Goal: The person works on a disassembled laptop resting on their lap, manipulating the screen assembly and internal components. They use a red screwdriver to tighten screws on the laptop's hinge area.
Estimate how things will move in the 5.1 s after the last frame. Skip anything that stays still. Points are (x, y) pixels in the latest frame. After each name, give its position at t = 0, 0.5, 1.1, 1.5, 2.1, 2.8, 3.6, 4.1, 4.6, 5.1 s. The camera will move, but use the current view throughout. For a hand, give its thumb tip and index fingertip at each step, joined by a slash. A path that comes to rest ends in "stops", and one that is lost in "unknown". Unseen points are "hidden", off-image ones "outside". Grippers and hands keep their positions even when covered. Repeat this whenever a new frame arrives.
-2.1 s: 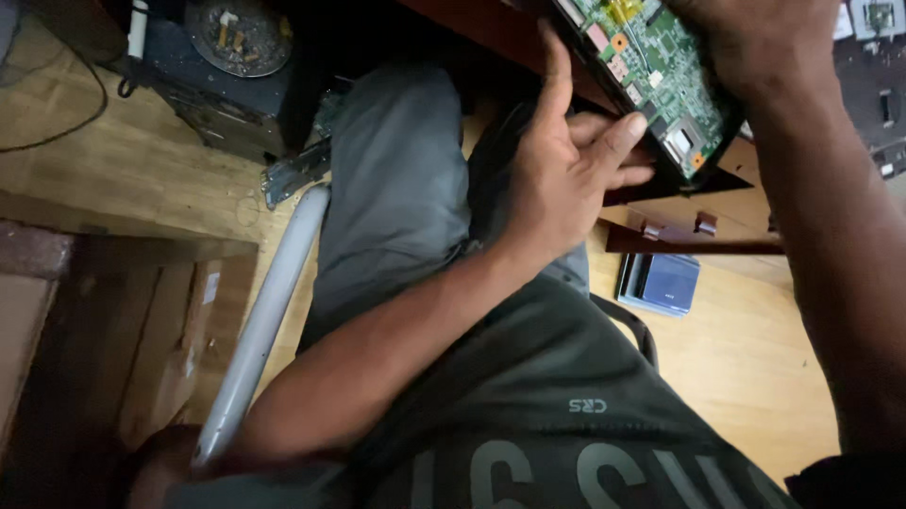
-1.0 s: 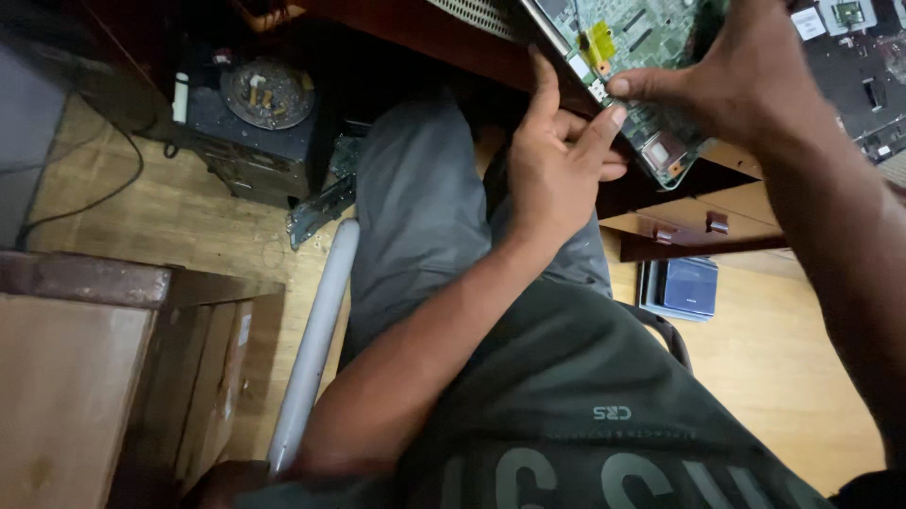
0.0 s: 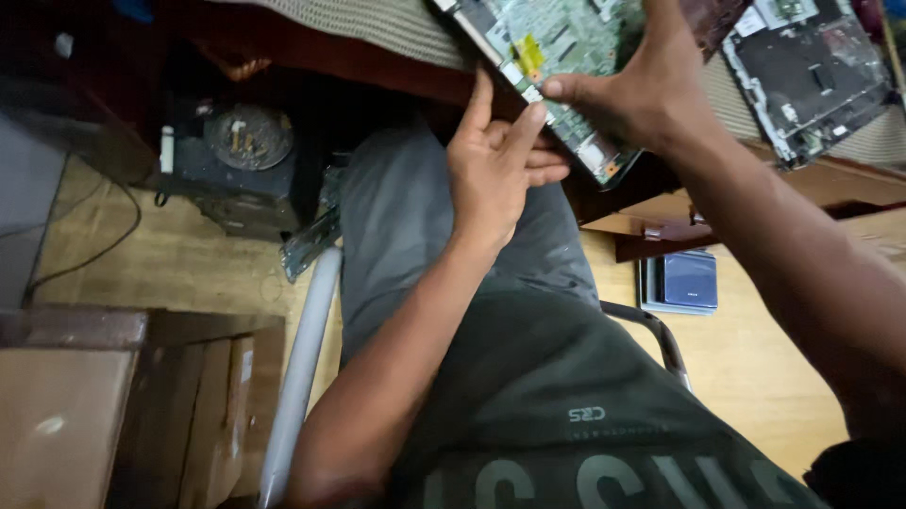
disassembled black laptop: (580, 49) (589, 44) (584, 27) (576, 29) (576, 21) outside outside outside outside outside
green laptop motherboard: (578, 42) (575, 39) (572, 27) (568, 26) (566, 22) (579, 10) (582, 74) outside outside outside
left hand: (537, 120)/(480, 76) (566, 144)/(476, 78) (540, 123)/(477, 76) (543, 119)/(515, 143) (548, 104)/(531, 108) (553, 88)/(533, 102) (551, 91)/(524, 108) (550, 107)/(528, 105) outside (506, 4)/outside
right hand: (545, 95)/outside (539, 97)/outside (543, 99)/outside (590, 40)/outside (589, 32)/outside (605, 50)/(629, 10) outside (481, 20)/outside (481, 20)/outside (537, 29)/outside

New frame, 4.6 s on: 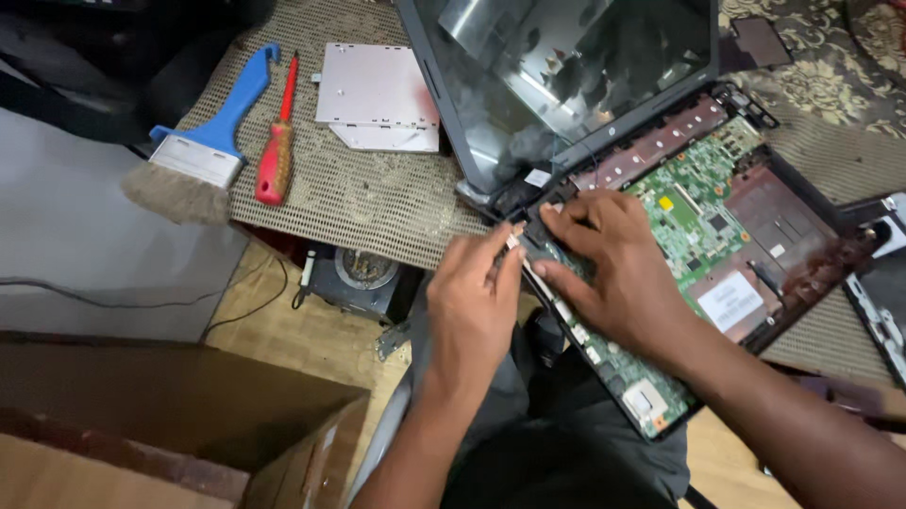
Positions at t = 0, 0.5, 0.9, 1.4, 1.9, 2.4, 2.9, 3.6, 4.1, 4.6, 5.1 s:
disassembled black laptop: (630, 163) (631, 164) (648, 161) (649, 147) (653, 142) (667, 157) (673, 183) (658, 200) (632, 219) (618, 256) (598, 291)
green laptop motherboard: (679, 240) (689, 201) (704, 209) (701, 196) (703, 191) (717, 212) (724, 233) (708, 243) (662, 251) (636, 262) (611, 293)
left hand: (519, 253)/(512, 231) (555, 286)/(549, 262) (537, 223)/(524, 178) (503, 189)/(427, 140) (513, 143)/(496, 110) (538, 154)/(516, 118) (530, 173)/(511, 131) (490, 172)/(484, 133) (499, 181)/(484, 137) (502, 188)/(506, 158) unknown
right hand: (539, 278)/(545, 224) (585, 300)/(580, 235) (594, 291)/(572, 248) (600, 274)/(582, 249) (597, 275)/(578, 256) (594, 266)/(581, 253) (596, 266)/(585, 262) (593, 258)/(580, 263) (637, 354)/(625, 317) (600, 332)/(600, 319) (618, 341)/(630, 322)

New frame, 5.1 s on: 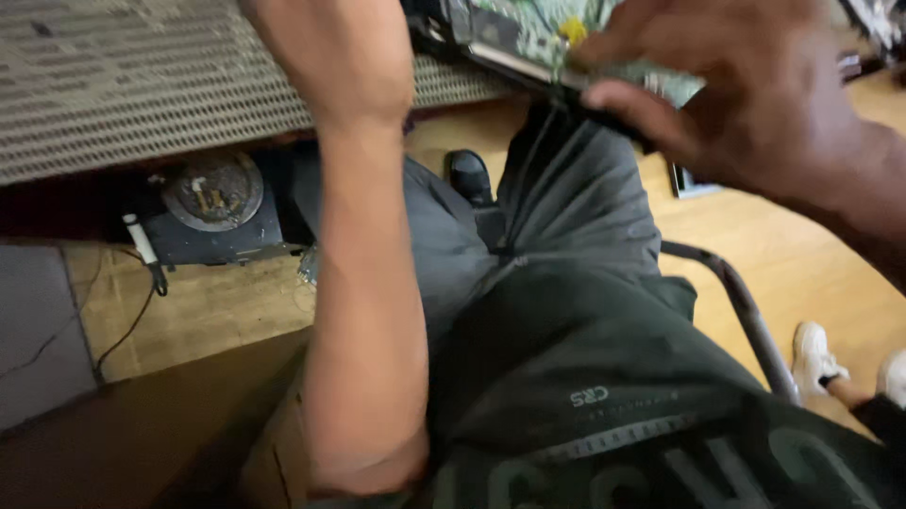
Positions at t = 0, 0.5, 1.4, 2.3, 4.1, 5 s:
disassembled black laptop: (545, 35) (632, 11) outside outside outside outside
green laptop motherboard: (566, 28) (671, 16) outside outside outside outside
right hand: (601, 97)/(604, 63) (707, 113)/(779, 19) (662, 102)/(668, 60) (618, 98)/(587, 23) outside unknown

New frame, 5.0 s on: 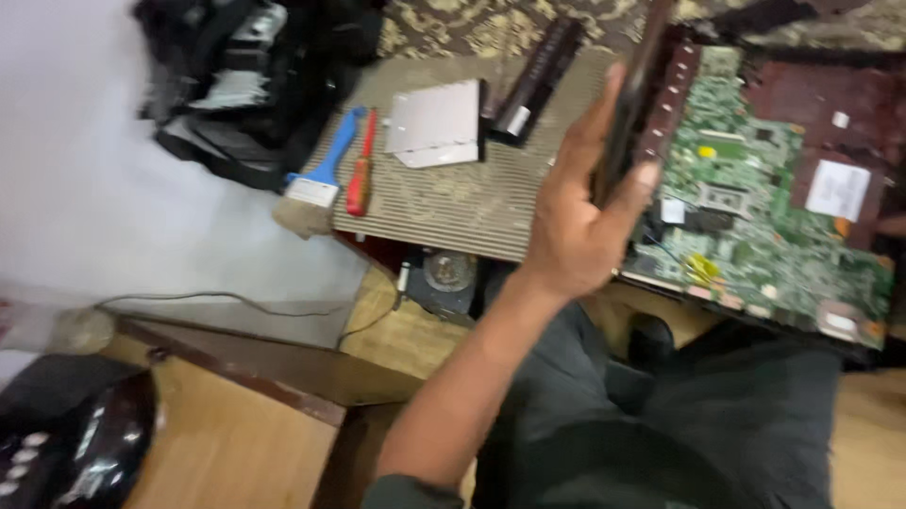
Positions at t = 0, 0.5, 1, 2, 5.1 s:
disassembled black laptop: (708, 170) (673, 152) (658, 144) (639, 185) (671, 203)
green laptop motherboard: (736, 205) (745, 205) (737, 195) (734, 220) (721, 216)
left hand: (647, 182)/(620, 94) (608, 219)/(602, 193) (605, 214)/(605, 197) (593, 218)/(574, 187) (678, 260)/(660, 243)

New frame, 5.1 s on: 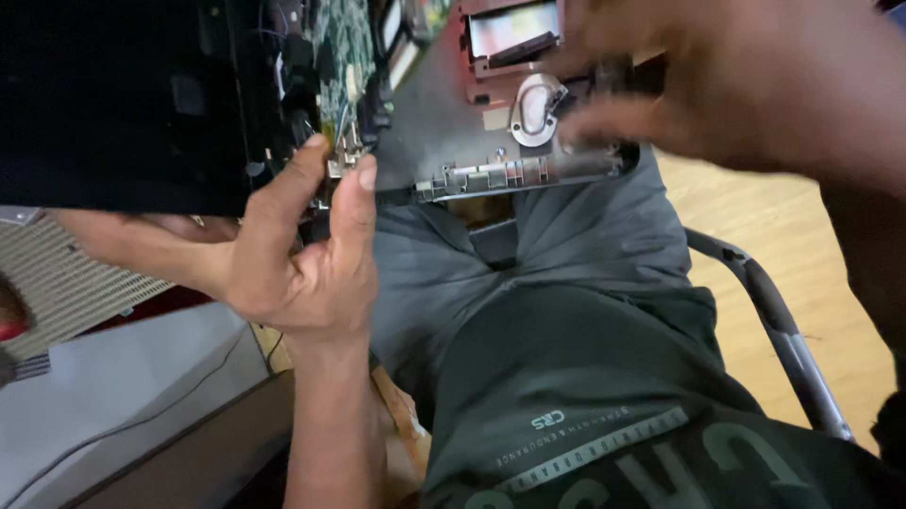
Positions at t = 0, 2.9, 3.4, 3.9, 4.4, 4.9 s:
disassembled black laptop: (283, 92) outside outside outside outside outside
green laptop motherboard: (361, 64) outside outside outside outside outside
left hand: (359, 161)/(325, 152) (357, 187)/(325, 174) (354, 176)/(321, 168) (362, 201)/(325, 187) (361, 203)/(318, 188) (362, 189)/(327, 181)

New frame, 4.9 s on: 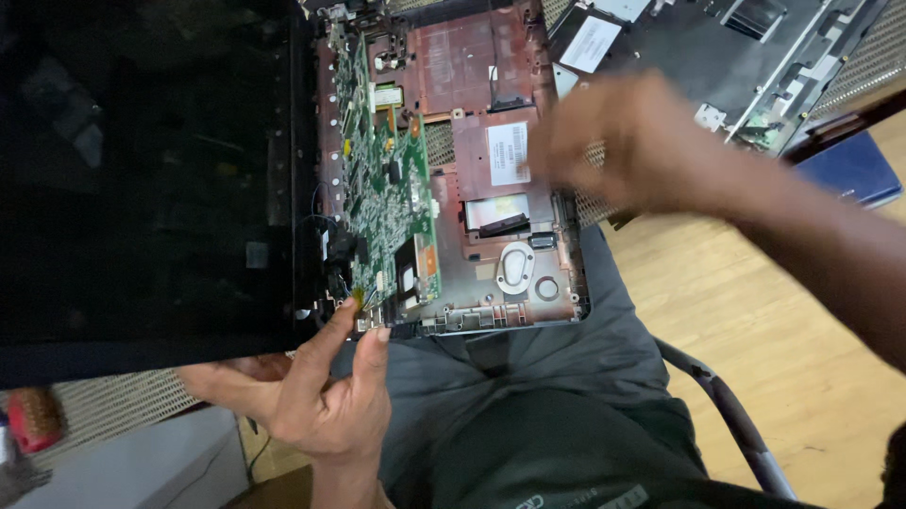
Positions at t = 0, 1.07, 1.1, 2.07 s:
disassembled black laptop: (311, 170) (303, 186) stops
right hand: (544, 172)/(529, 175) (535, 239)/(506, 235) (534, 238)/(505, 235) (615, 102)/(584, 111)

